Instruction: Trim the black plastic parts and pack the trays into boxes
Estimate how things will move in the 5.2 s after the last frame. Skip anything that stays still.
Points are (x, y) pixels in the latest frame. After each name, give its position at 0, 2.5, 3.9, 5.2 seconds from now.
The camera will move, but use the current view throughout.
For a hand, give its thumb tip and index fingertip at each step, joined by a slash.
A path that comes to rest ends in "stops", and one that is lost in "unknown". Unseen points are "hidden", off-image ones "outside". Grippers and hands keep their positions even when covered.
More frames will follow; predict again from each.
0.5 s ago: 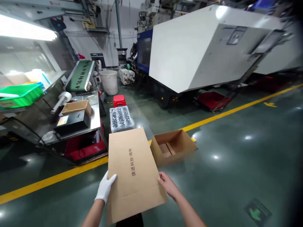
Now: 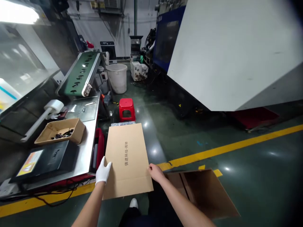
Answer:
printed brown cardboard sheet: (127, 158) (124, 141) (124, 136) (126, 135)
clear plastic bag of trays: (123, 124) (131, 141) (127, 141) (126, 127)
left hand: (110, 161)/(104, 157) (129, 136)/(125, 140) (125, 131)/(122, 135) (125, 129)/(121, 133)
right hand: (149, 167)/(149, 170) (118, 124)/(119, 124) (131, 125)/(131, 125) (128, 114)/(129, 116)

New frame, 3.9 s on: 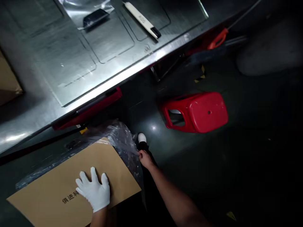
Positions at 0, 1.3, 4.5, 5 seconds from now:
printed brown cardboard sheet: (76, 192) (74, 206) (48, 210) (52, 208)
clear plastic bag of trays: (111, 151) hidden (51, 191) (39, 204)
right hand: (139, 157)/(138, 158) outside/(124, 222) (83, 182)/(84, 177) (86, 181)/(87, 173)

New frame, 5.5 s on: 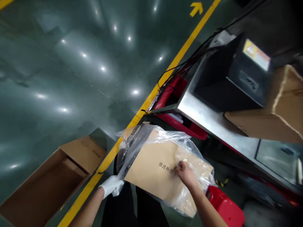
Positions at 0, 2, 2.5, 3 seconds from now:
clear plastic bag of trays: (163, 164) (173, 188) (190, 200) outside
right hand: (179, 167)/(180, 169) outside outside outside

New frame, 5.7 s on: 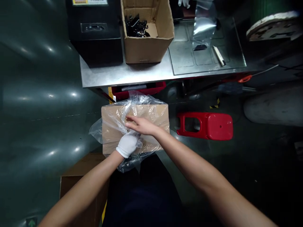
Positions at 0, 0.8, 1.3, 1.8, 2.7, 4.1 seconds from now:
clear plastic bag of trays: (133, 131) (134, 130) (134, 129) (137, 126) (137, 125) (130, 129)
left hand: (141, 138)/(141, 133) (131, 136)/(130, 141) (129, 136)/(129, 137) (138, 138)/(139, 142) (147, 125)/(145, 127) unknown
right hand: (133, 129)/(133, 127) (143, 136)/(143, 140) (146, 128)/(147, 131) (145, 133)/(145, 140) (143, 130)/(142, 130) (143, 130)/(142, 130)

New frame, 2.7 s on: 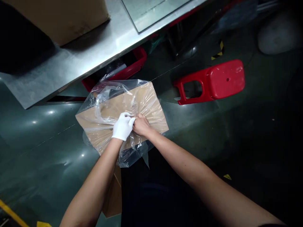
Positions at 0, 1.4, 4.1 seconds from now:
clear plastic bag of trays: (122, 122) (115, 129) (120, 132)

